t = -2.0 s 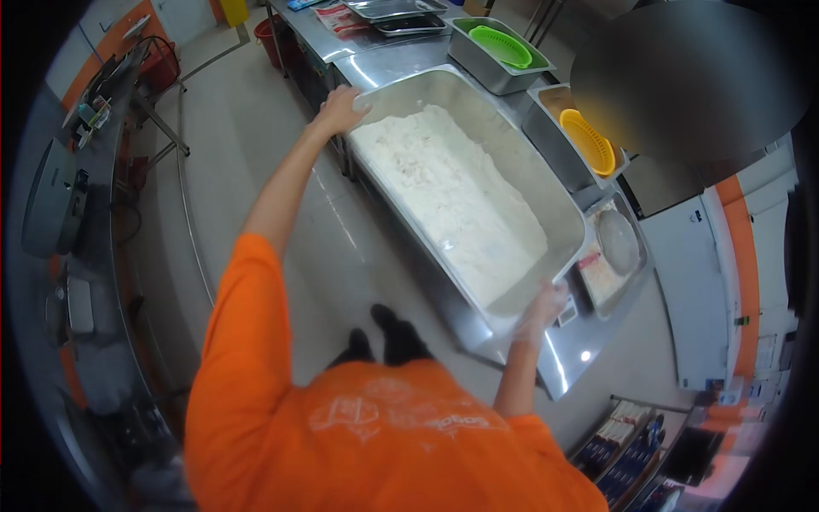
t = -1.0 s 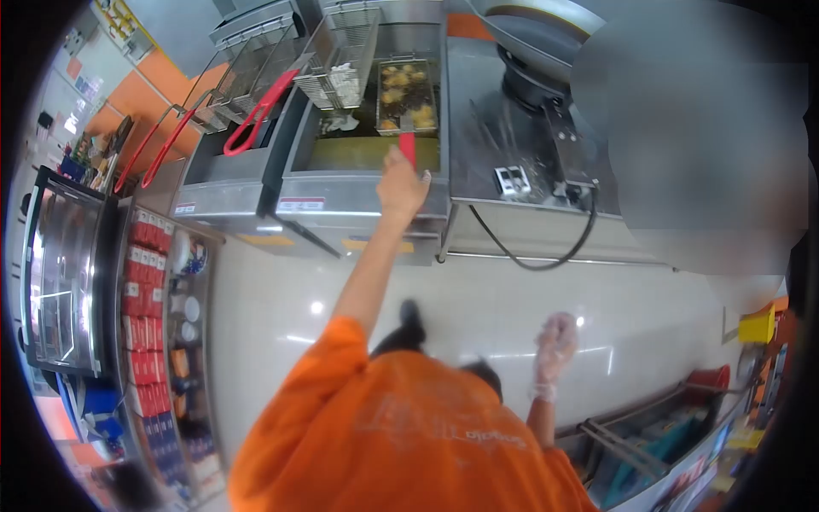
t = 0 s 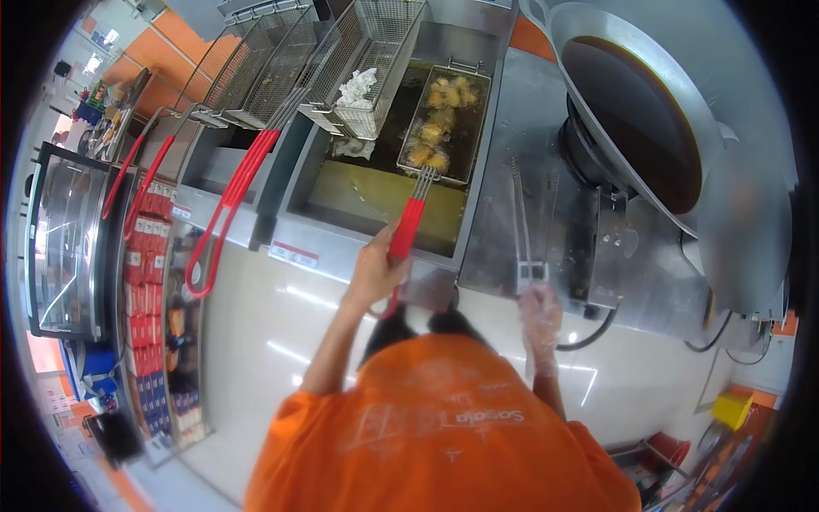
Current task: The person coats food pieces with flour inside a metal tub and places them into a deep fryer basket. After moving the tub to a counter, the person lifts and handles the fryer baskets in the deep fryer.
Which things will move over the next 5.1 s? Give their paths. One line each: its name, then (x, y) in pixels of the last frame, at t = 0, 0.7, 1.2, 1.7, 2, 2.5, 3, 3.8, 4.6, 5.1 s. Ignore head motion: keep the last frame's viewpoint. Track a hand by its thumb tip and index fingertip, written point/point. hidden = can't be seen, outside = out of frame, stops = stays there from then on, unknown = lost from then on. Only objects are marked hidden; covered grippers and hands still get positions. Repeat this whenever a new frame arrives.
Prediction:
left hand: (407, 258)/(398, 220) (395, 281)/(395, 278) (396, 294)/(396, 287) (398, 284)/(398, 278) (402, 276)/(401, 272) (400, 267)/(398, 263) (394, 299)/(394, 290) (393, 299)/(394, 285) (400, 270)/(399, 266) (410, 245)/(409, 244)
right hand: (526, 293)/(527, 294) (481, 294)/(483, 295) (478, 289)/(481, 289) (478, 280)/(480, 280) (476, 275)/(479, 275) (474, 271)/(476, 272) (469, 278)/(471, 278) (467, 276)/(470, 278) (468, 270)/(469, 271) (446, 284)/(449, 282)

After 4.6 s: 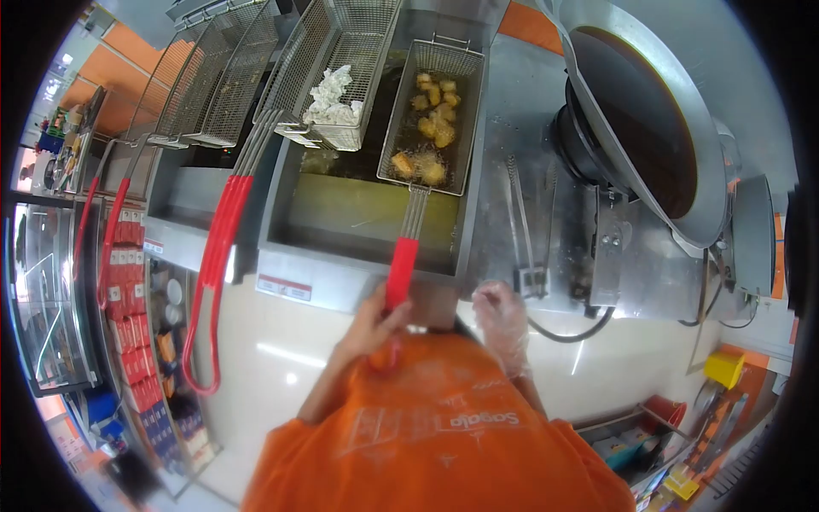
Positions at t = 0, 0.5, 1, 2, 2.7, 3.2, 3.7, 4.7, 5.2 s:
large metal flour tub: hidden hidden outside outside outside outside (283, 501) (112, 341) (112, 326)
handful of flour-coated food pieces: hidden hidden hidden hidden hidden hidden hidden (171, 315) (172, 293)
left hand: (407, 303)/(405, 298) (416, 279)/(413, 274) (341, 457)/(342, 455) outside outside outside/(311, 508) (221, 478)/(222, 475) (127, 294)/(130, 299) (124, 287)/(130, 287)
right hand: (478, 296)/(479, 296) (460, 317)/(462, 314) (383, 485)/(374, 486) outside outside (547, 449)/(542, 438) (377, 443)/(369, 431) (272, 364)/(269, 349) (170, 297)/(170, 290)

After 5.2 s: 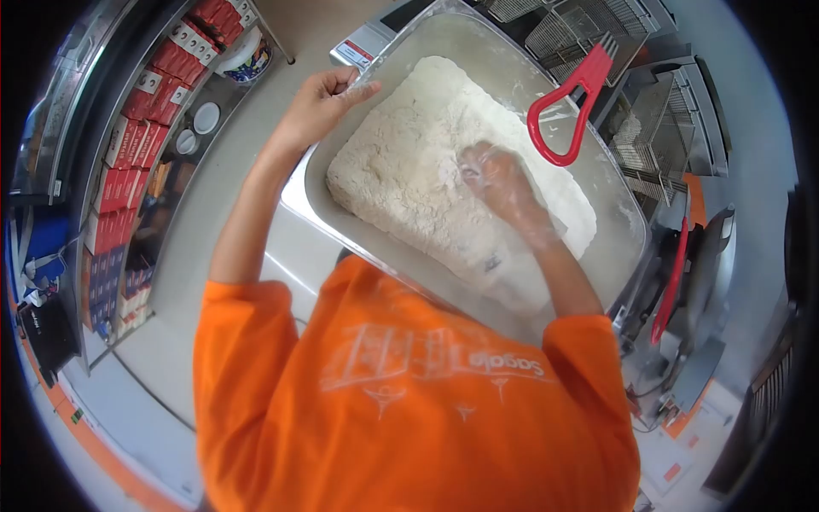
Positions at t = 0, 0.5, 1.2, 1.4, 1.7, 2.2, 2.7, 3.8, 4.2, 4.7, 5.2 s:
large metal flour tub: (467, 177) (485, 168) (508, 189) (509, 185) (519, 190) (512, 193) (519, 170) (470, 163) (466, 166) (474, 170) (479, 166)
handful of flour-coated food pieces: (466, 170) (498, 163) (672, 205) (619, 196) (695, 248) (675, 120) hidden hidden hidden hidden hidden
handful of flour-coated food pieces: hidden hidden hidden hidden hidden hidden hidden hidden (447, 124) (390, 149) (501, 156)
left hand: (375, 89)/(371, 97) (386, 84)/(379, 90) (378, 81)/(367, 77) (380, 79)/(370, 81) (397, 80)/(388, 82) (372, 88)/(356, 78) (393, 77)/(387, 81) (401, 78)/(365, 96) (401, 79)/(366, 97) (400, 82)/(383, 95) (399, 81)/(385, 91)
right hand: (461, 173)/(457, 162) (513, 176)/(515, 147) (685, 212)/(687, 199) (646, 203)/(643, 190) (726, 250)/(726, 231) (684, 121)/(682, 113) (730, 151)/(721, 133) (456, 131)/(459, 116) (454, 128)/(448, 114) (403, 160)/(400, 139) (499, 168)/(512, 145)

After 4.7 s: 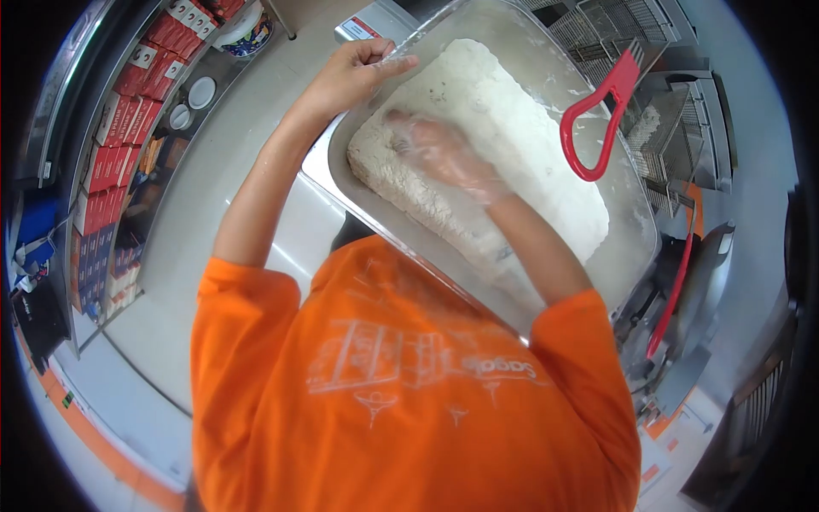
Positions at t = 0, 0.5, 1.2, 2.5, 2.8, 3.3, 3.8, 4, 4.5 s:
large metal flour tub: (486, 166) (491, 163) (494, 162) (528, 168) (515, 188) (509, 188) (509, 187) (525, 179) (512, 160)
handful of flour-coated food pieces: (395, 136) (513, 152) (525, 189) (591, 200) (759, 225) (673, 144) hidden hidden hidden
left hand: (414, 66)/(393, 78) (412, 64)/(396, 74) (412, 64)/(403, 72) (409, 61)/(393, 70) (389, 70)/(370, 59) (379, 62)/(364, 55) (379, 66)/(357, 51) (402, 61)/(391, 58) (413, 59)/(405, 66)
right hand: (409, 149)/(406, 126) (510, 165)/(524, 141) (517, 200)/(535, 173) (580, 217)/(594, 194) (760, 245)/(754, 225) (674, 137)/(674, 145) (724, 166)/(717, 155) (717, 259)/(714, 231) (474, 213)/(474, 184)

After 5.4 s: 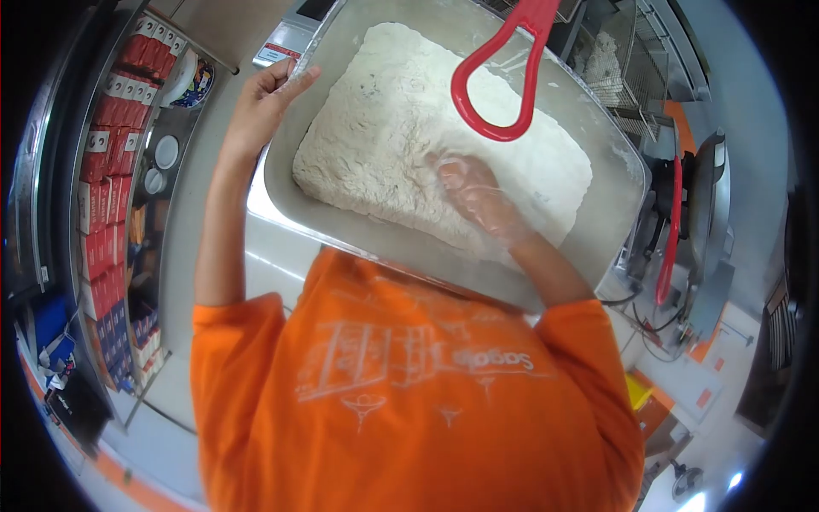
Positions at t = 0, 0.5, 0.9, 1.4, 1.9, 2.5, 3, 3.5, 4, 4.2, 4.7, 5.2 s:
large metal flour tub: (448, 141) (439, 145) (436, 143) (479, 152) (474, 157) (462, 167) (460, 138) (439, 144) (440, 145) (446, 144) stops
handful of flour-coated food pieces: (435, 166) (453, 168) (484, 156) (664, 217) (659, 64) hidden hidden hidden hidden hidden hidden hidden
flour-coated food piece: hidden hidden hidden hidden hidden hidden hidden hidden (439, 159) (452, 172) (433, 163) (464, 196)
left hand: (318, 70)/(321, 74) (317, 73)/(321, 74) (318, 75)/(318, 78) (308, 77)/(301, 79) (299, 84)/(290, 76) (282, 91)/(265, 84) (312, 72)/(312, 76) (318, 68)/(295, 92) (320, 66)/(304, 86) (324, 65)/(310, 82) (320, 66)/(310, 82) (317, 67)/(320, 72)
right hand: (451, 182)/(444, 157) (448, 182)/(452, 162) (482, 169)/(484, 140) (682, 237)/(661, 172) (661, 66)/(657, 60) (672, 60)/(670, 44) (514, 215)/(514, 168) (449, 186)/(432, 164) (466, 180)/(462, 136) (454, 184)/(455, 148) (447, 169)/(439, 150) (469, 199)/(466, 176)

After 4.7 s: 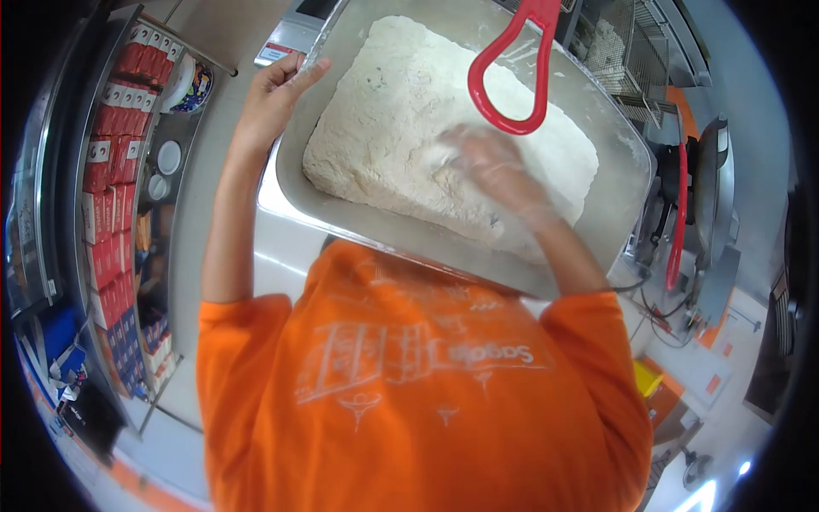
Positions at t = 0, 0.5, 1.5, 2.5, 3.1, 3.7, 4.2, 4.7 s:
large metal flour tub: (458, 136) (461, 136) (492, 152) (489, 174) (464, 439) (471, 457) (497, 467) (523, 474)
flour-coated food piece: (443, 156) (474, 188) (731, 155) hidden hidden hidden hidden hidden
left hand: (327, 63)/(317, 80) (324, 64)/(326, 69) (313, 69)/(304, 73) (305, 50)/(302, 40) (550, 388)/(551, 379) (542, 461)/(550, 455) (539, 474)/(549, 474) (563, 343)/(565, 338)
right hand: (458, 161)/(448, 143) (479, 190)/(475, 168) (736, 163)/(732, 155) (591, 287)/(592, 279) (415, 505)/(419, 501) (431, 504)/(424, 502) (473, 488)/(469, 488) (493, 460)/(490, 457)

